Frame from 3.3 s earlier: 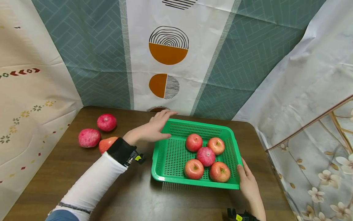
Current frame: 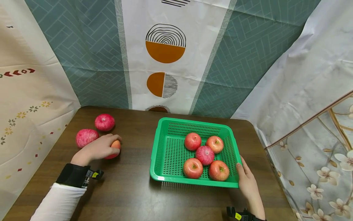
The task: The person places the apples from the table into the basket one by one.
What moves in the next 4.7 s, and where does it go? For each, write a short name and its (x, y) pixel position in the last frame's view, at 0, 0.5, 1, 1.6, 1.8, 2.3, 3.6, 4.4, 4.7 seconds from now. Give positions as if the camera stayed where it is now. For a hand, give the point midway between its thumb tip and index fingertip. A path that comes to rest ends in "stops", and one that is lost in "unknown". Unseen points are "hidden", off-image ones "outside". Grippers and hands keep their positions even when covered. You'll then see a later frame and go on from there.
orange-red apple: (111, 149) (111, 148) (114, 145) (123, 139) (128, 137) (144, 134) (178, 143) (184, 149) (185, 150)
left hand: (118, 146) (118, 146) (120, 144) (128, 138) (133, 136) (150, 133) (180, 149) (183, 158) (183, 159)

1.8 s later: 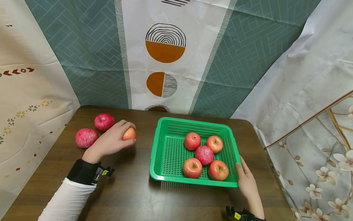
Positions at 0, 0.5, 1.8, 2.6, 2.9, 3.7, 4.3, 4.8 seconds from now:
orange-red apple: (127, 136) (143, 134) (178, 143) (184, 149) (184, 150) (184, 151) stops
left hand: (132, 136) (149, 132) (180, 149) (183, 157) (183, 159) (185, 158) stops

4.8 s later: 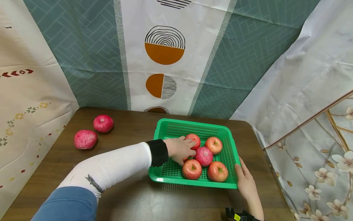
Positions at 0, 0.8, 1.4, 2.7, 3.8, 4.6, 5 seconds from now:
dark red apple: (104, 124) (104, 124) (104, 124) (108, 122) (108, 122) (122, 118) (132, 117)
left hand: (185, 162) (182, 141) (129, 116) (110, 124) (110, 124) (123, 118) (134, 118)

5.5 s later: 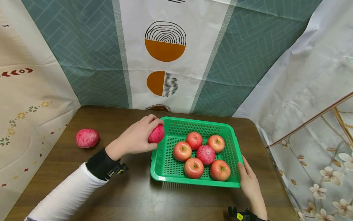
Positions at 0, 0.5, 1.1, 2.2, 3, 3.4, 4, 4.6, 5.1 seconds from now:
dark red apple: (156, 133) (169, 151) (174, 163) (172, 166) stops
left hand: (158, 135) (172, 154) (176, 167) (178, 169) (172, 158) (135, 136) (97, 123) (93, 131) (93, 137)

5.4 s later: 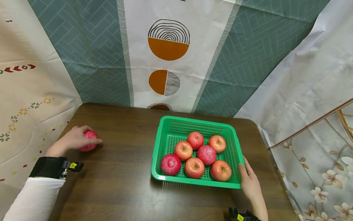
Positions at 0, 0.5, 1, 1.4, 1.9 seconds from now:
streaked pink-red apple: (87, 141) (90, 139) (96, 133) (121, 129) (171, 131)
left hand: (93, 136) (95, 138) (101, 134) (127, 129) (175, 135)

